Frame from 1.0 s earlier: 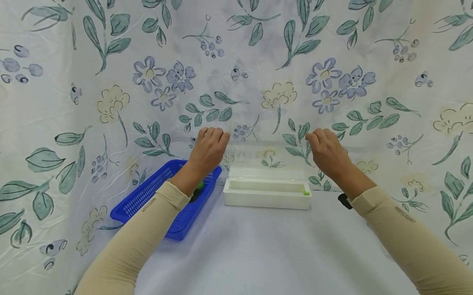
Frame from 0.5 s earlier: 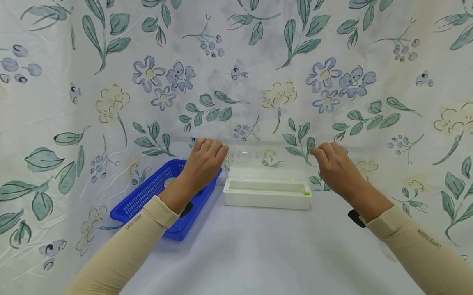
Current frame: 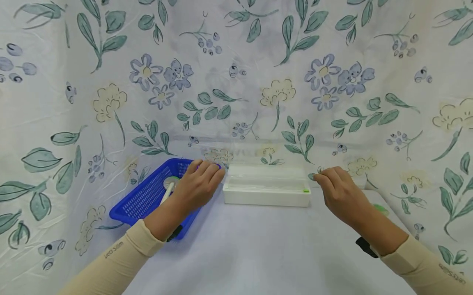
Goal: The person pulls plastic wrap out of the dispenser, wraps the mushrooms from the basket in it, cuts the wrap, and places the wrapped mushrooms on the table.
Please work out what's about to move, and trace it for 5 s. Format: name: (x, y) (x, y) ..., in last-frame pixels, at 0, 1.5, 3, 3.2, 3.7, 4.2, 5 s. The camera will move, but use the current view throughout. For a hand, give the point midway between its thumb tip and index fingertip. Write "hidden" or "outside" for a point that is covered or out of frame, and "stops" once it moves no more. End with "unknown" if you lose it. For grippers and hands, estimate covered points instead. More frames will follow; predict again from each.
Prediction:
clear plastic wrap sheet: (268, 175) (268, 234) (267, 237) stops
left hand: (208, 173) (216, 272) (213, 280) (215, 274) (207, 227) (199, 194) (182, 182)
right hand: (305, 178) (293, 286) (294, 284) (295, 278) (296, 233) (297, 202) (290, 185)

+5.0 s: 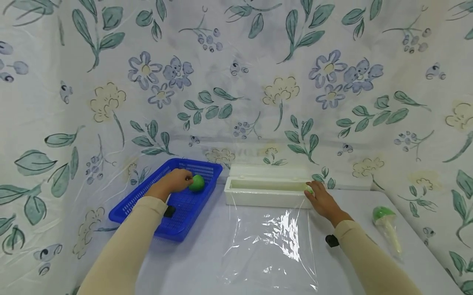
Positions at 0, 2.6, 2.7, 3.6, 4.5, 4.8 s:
green-capped toy mushroom: hidden hidden (174, 187) (184, 171) (211, 173) (223, 178)

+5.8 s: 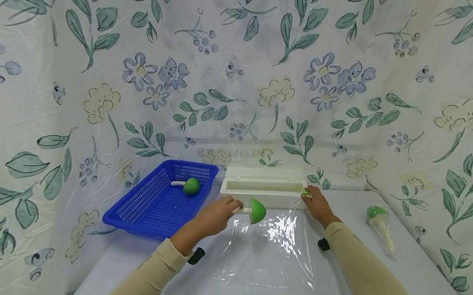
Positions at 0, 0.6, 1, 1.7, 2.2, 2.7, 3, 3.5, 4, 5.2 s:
green-capped toy mushroom: (251, 211) (266, 234) (274, 247) (277, 257) (276, 258) stops
left hand: (226, 210) (241, 231) (249, 245) (252, 253) (251, 254) (247, 251) (242, 249) (223, 265) (215, 278) (213, 277)
right hand: (291, 190) (291, 190) (291, 190) (291, 190) (291, 190) (291, 190) (295, 192) (300, 232) (294, 283) (298, 275)

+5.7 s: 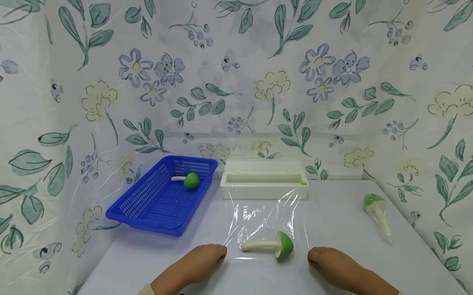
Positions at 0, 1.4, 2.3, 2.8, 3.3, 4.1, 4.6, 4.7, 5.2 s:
clear plastic wrap sheet: (266, 225) (265, 219) (265, 216) (265, 210) (265, 208) stops
green-capped toy mushroom: (273, 245) (271, 235) (271, 232) (270, 223) (269, 219) (268, 216) (268, 215) stops
left hand: (210, 259) (215, 236) (222, 236) (221, 227) (221, 222) (223, 218) (226, 216) stops
right hand: (297, 263) (287, 233) (281, 232) (281, 220) (280, 215) (279, 211) (276, 209) (276, 209) (273, 213)

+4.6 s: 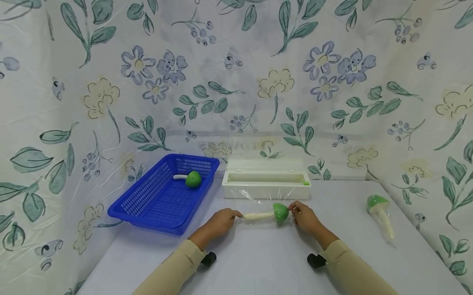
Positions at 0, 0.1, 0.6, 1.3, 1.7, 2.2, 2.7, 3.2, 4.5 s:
clear plastic wrap sheet: (266, 206) (266, 205) (266, 204) (265, 202) (265, 200) (265, 200) (265, 201) (264, 200) (248, 204)
green-capped toy mushroom: (270, 215) (269, 215) (269, 213) (268, 208) (267, 204) (268, 205) (267, 207) (268, 208) (279, 203)
left hand: (227, 216) (227, 217) (228, 214) (229, 208) (230, 206) (229, 209) (228, 207) (227, 206) (255, 183)
right hand: (278, 209) (278, 209) (275, 213) (275, 206) (274, 202) (274, 202) (273, 202) (273, 201) (292, 181)

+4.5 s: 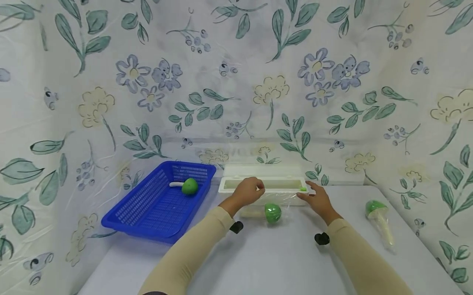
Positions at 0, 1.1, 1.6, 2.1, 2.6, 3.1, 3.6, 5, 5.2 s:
left hand: (252, 189) (286, 185) (293, 187) (292, 186) (289, 187) (288, 188) (286, 187) (265, 187) (260, 187)

